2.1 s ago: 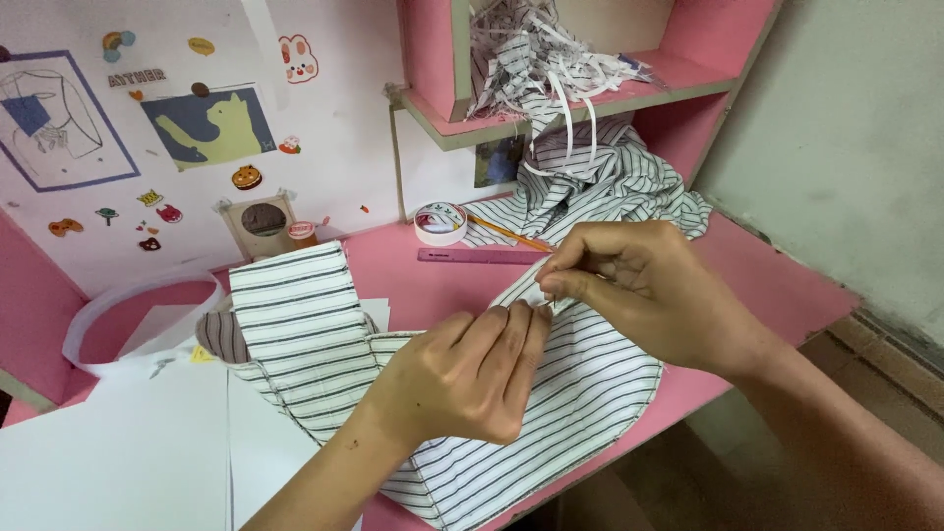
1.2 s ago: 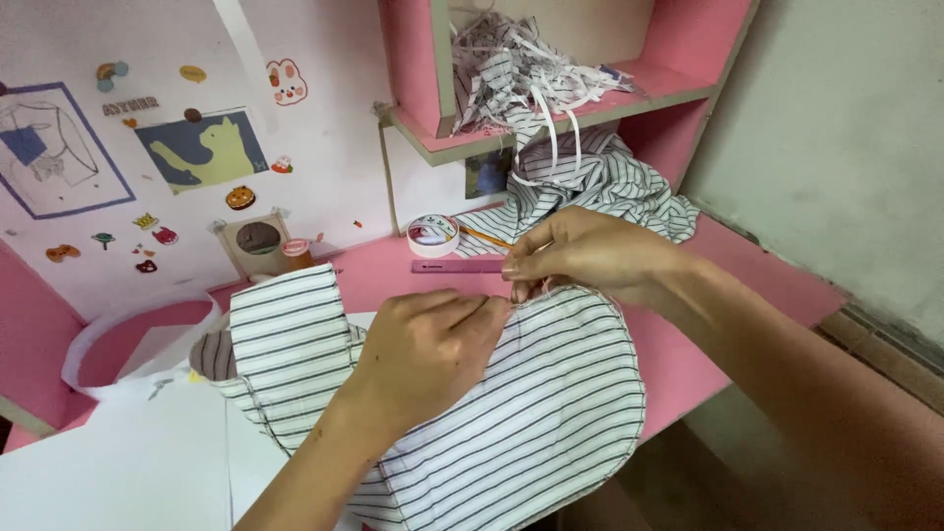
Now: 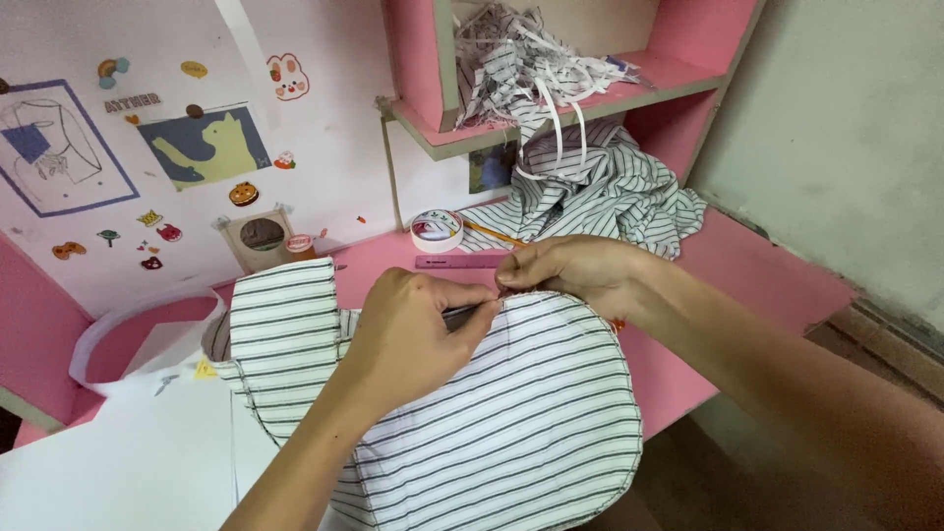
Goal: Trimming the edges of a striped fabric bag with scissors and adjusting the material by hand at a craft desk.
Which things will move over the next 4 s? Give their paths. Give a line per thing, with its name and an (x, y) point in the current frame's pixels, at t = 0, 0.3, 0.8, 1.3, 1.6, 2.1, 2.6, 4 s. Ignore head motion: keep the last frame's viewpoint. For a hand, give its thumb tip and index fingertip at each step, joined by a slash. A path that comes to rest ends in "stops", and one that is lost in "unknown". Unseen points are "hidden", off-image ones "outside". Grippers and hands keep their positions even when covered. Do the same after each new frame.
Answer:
striped fabric bag: (460, 406) (462, 406) (442, 403) (424, 406) (424, 406) (366, 367) (324, 350) (434, 395)
left hand: (484, 300)/(504, 307) (492, 304)/(504, 322) (466, 305)/(478, 296) (449, 299)/(464, 285) (455, 292)/(468, 288) (368, 258)/(381, 243) (303, 233)/(309, 225) (474, 292)/(479, 277)
right hand: (500, 279)/(501, 286) (502, 277)/(500, 283) (528, 260)/(527, 273) (553, 240)/(549, 210) (460, 285)/(460, 283) (485, 355)/(475, 362) (569, 300)/(566, 297) (496, 278)/(477, 275)

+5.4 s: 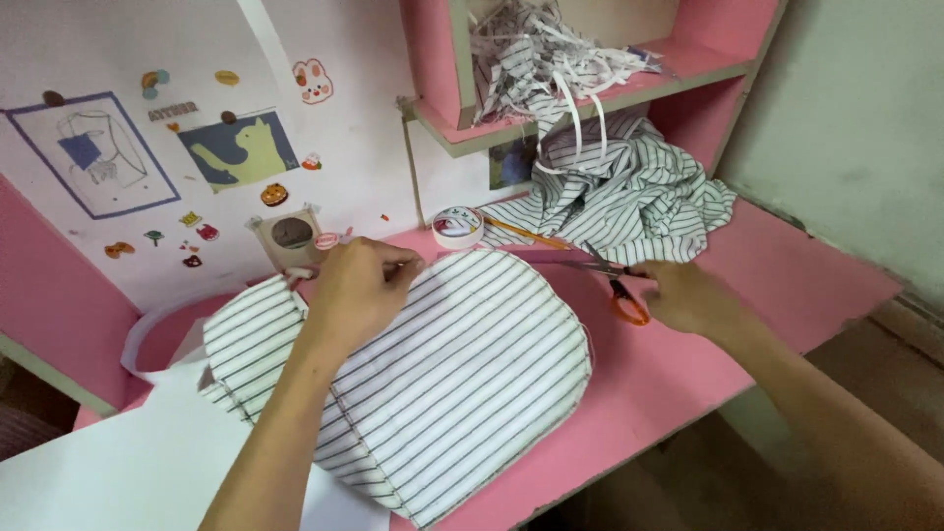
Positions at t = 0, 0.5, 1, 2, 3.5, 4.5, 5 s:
striped fabric bag: (420, 376) (430, 379) (434, 381) (439, 384) (427, 361) (446, 382) (392, 355)
orange-handled scissors: (615, 274) (618, 280) (645, 298) (553, 263) (622, 319) (634, 297) (634, 297)
left hand: (415, 268)/(423, 265) (434, 266)/(435, 260) (433, 261)/(433, 261) (440, 254)/(438, 251) (475, 19)/(544, 24) (453, 292)/(461, 291) (379, 259)/(390, 246)
right hand: (651, 303)/(633, 282) (630, 308)/(627, 289) (674, 326)/(668, 321) (591, 265)/(532, 272) (648, 334)/(636, 314) (605, 292)/(603, 259) (559, 373)/(564, 351)

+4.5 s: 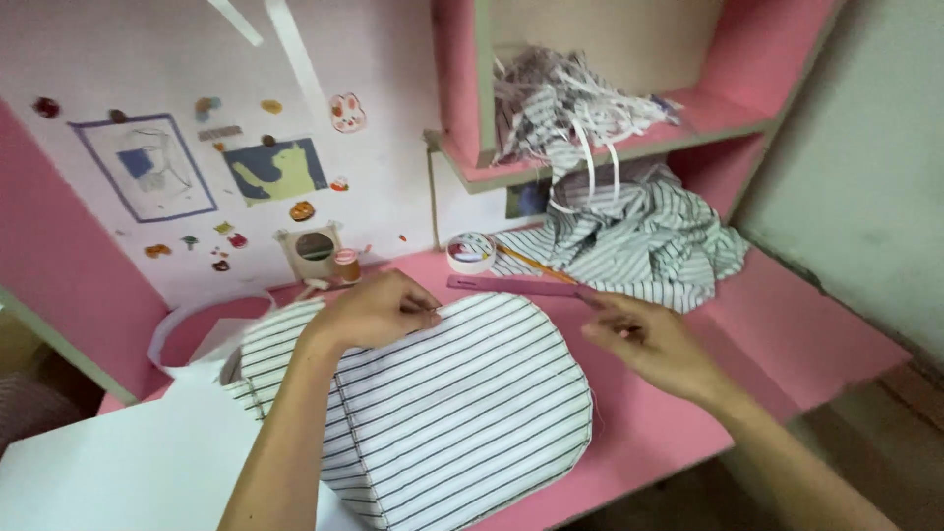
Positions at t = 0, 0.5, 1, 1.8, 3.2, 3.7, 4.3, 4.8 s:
striped fabric bag: (428, 401) (378, 371) (369, 370) (395, 389) (425, 411) (425, 414) (427, 417) (431, 421)
left hand: (437, 318)/(445, 317) (370, 283)/(381, 271) (353, 279)/(365, 266) (401, 297)/(405, 286) (451, 311)/(467, 303) (455, 313)/(468, 308) (460, 321)/(472, 309) (462, 315)/(475, 325)
right hand: (579, 328)/(581, 295) (533, 401)/(541, 379) (547, 370)/(550, 364) (698, 273)/(693, 262) (495, 340)/(466, 320) (499, 343)/(470, 322) (499, 339)/(475, 330) (499, 324)/(482, 326)

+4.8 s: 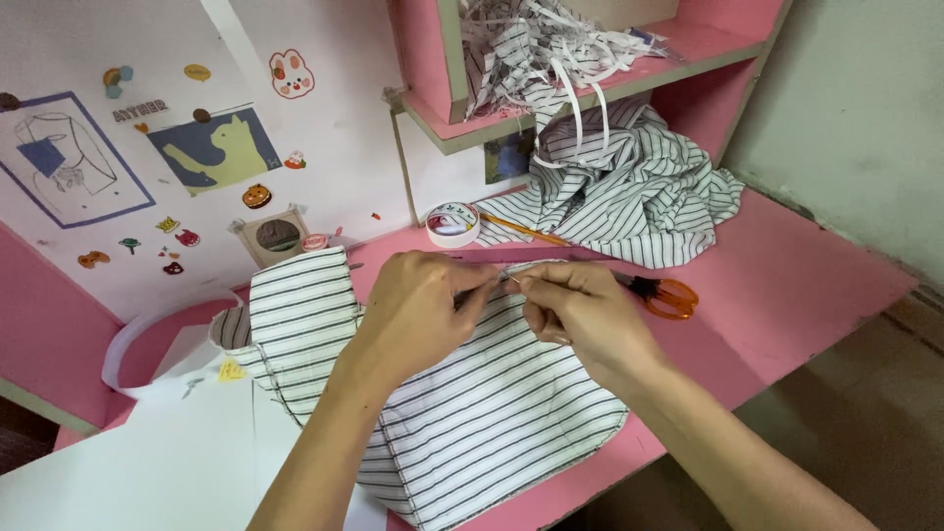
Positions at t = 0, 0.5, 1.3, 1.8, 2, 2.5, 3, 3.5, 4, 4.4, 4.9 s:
striped fabric bag: (454, 395) (461, 399) (454, 402) (452, 414) (457, 416) (458, 419) (451, 421) (446, 430) (441, 437) (446, 424) (452, 414)
sewing needle with thread: (510, 277) (521, 277) hidden hidden hidden (528, 331) (534, 310) (521, 320) hidden hidden hidden
left hand: (483, 278)/(498, 287) (493, 282)/(500, 295) (498, 290)/(511, 278) (492, 289)/(484, 286) (485, 295)/(484, 294) (496, 307)/(496, 297) (502, 298)/(515, 284) (489, 316)/(512, 314) (478, 328)/(460, 336) (455, 314)/(457, 329) (489, 306)/(511, 293)
right hand: (525, 285)/(506, 289) (527, 281)/(510, 293) (531, 306)/(508, 294) (534, 328)/(503, 310) (542, 333)/(505, 315) (554, 337)/(514, 326) (552, 330)/(515, 304) (537, 332)/(504, 320) (509, 311)/(496, 330) (527, 316)/(501, 302) (538, 315)/(515, 297)

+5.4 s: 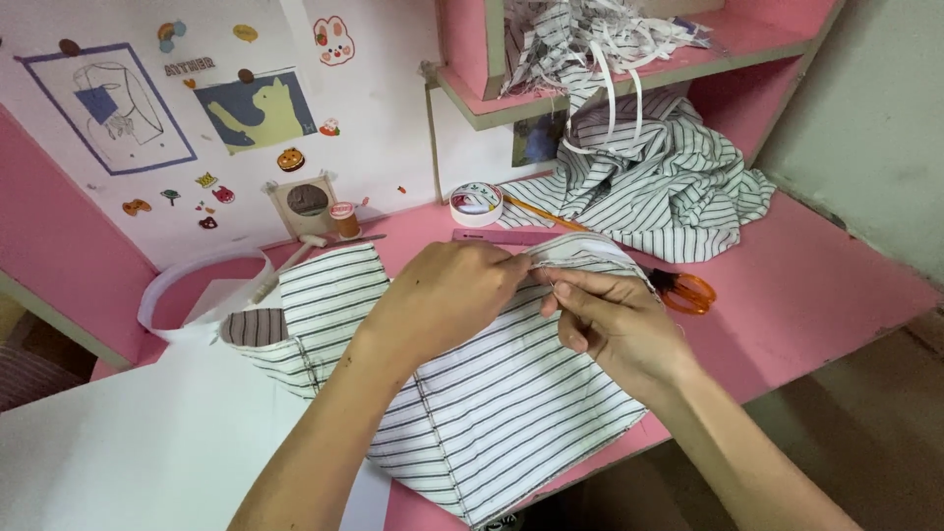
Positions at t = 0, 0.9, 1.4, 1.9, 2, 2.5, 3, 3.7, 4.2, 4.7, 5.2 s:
striped fabric bag: (465, 376) (475, 379) (433, 327) (450, 346) (455, 348) (453, 356) (454, 368) (453, 362) (457, 366) (461, 358) (481, 365)
left hand: (496, 273)/(513, 273) (508, 283)/(525, 280) (448, 223)/(444, 240) (476, 242)/(488, 245) (477, 248)/(485, 254) (485, 254)/(491, 263) (495, 270)/(515, 272) (493, 258)/(517, 251) (497, 265)/(516, 258) (515, 257)/(531, 252) (539, 273)/(556, 260)
right hand: (560, 291)/(541, 270) (560, 284)/(545, 282) (584, 312)/(576, 294) (518, 219)/(522, 222) (524, 234)/(519, 237) (585, 153)/(574, 159) (793, 175)/(792, 183) (676, 219)/(679, 217) (548, 261)/(530, 253) (559, 254)/(537, 251) (593, 272)/(596, 223)

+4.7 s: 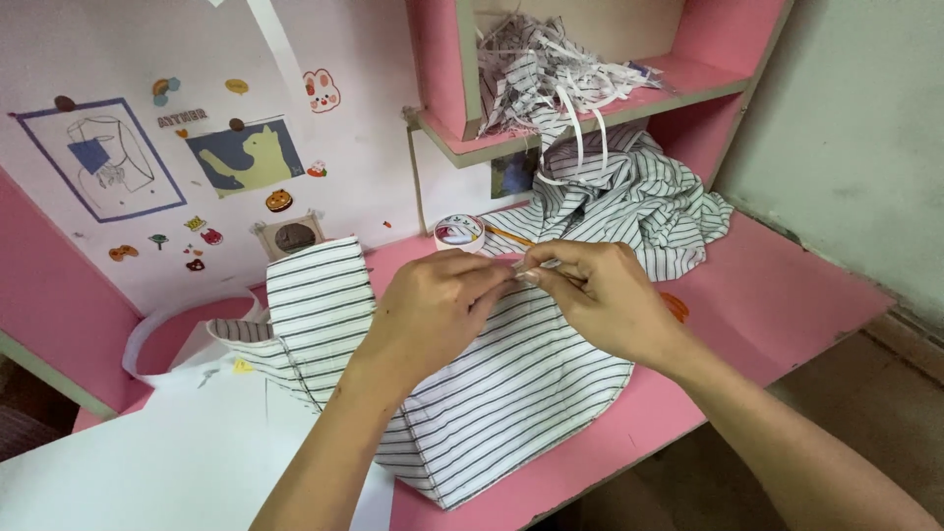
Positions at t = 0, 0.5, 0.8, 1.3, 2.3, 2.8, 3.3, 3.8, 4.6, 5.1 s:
striped fabric bag: (457, 381) (478, 384) (488, 392) (482, 387) (482, 384) (478, 406) (467, 388) (463, 377) (478, 377) (474, 345)
sewing needle with thread: hidden (552, 285) (573, 254) hidden hidden hidden hidden (539, 280) (540, 289) (578, 295)
left hand: (502, 283)/(517, 277) (526, 296)/(540, 283) (533, 294)/(530, 285) (523, 288)/(520, 276) (526, 286)/(524, 273) (510, 291)/(520, 323) (490, 273)/(513, 275) (514, 279)/(525, 278) (522, 277)/(526, 286) (557, 288)/(556, 293)
right hand: (542, 278)/(522, 276) (574, 293)/(573, 248) (582, 249)/(572, 238) (561, 290)/(547, 287) (560, 292)/(541, 292) (539, 285)/(532, 297) (522, 290)/(506, 293) (546, 291)/(523, 299) (551, 306)/(541, 288) (597, 293)/(586, 296)

